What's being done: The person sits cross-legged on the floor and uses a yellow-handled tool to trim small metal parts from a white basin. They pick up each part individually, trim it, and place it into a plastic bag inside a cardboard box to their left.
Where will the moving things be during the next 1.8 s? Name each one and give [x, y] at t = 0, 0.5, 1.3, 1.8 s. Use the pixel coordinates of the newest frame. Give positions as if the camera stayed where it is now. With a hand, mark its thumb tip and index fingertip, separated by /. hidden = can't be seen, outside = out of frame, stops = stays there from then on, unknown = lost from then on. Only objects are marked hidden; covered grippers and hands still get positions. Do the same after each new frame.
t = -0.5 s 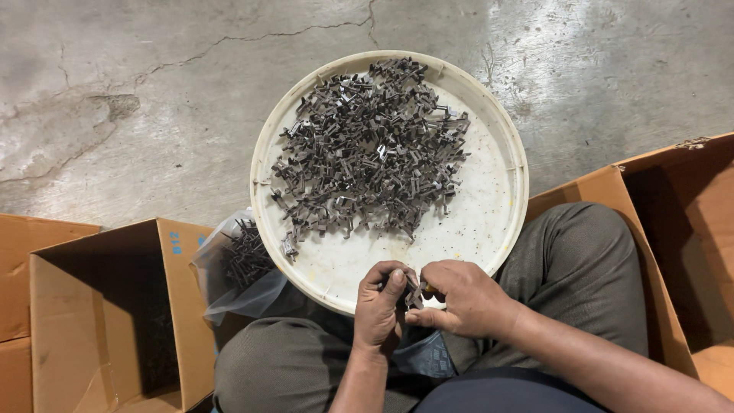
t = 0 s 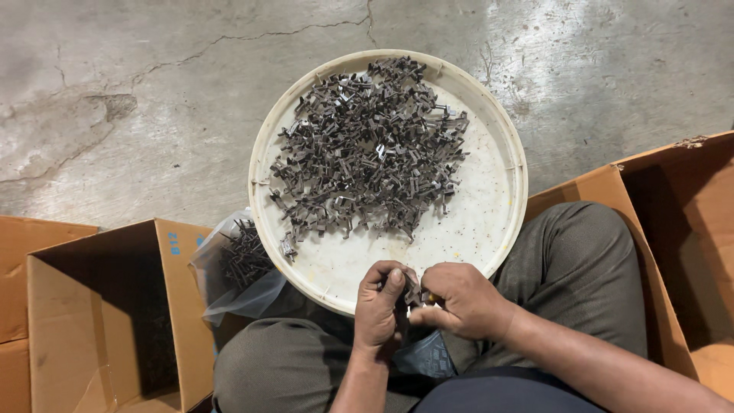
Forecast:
yellow-handled trimming tool: [428, 297] [444, 271] [474, 269] [474, 269]
left hand: [398, 272]/[402, 271] [406, 267]/[414, 278] stops
right hand: [411, 321]/[440, 298] [415, 289]/[435, 269] [415, 287]/[448, 278] [417, 289]/[449, 282]

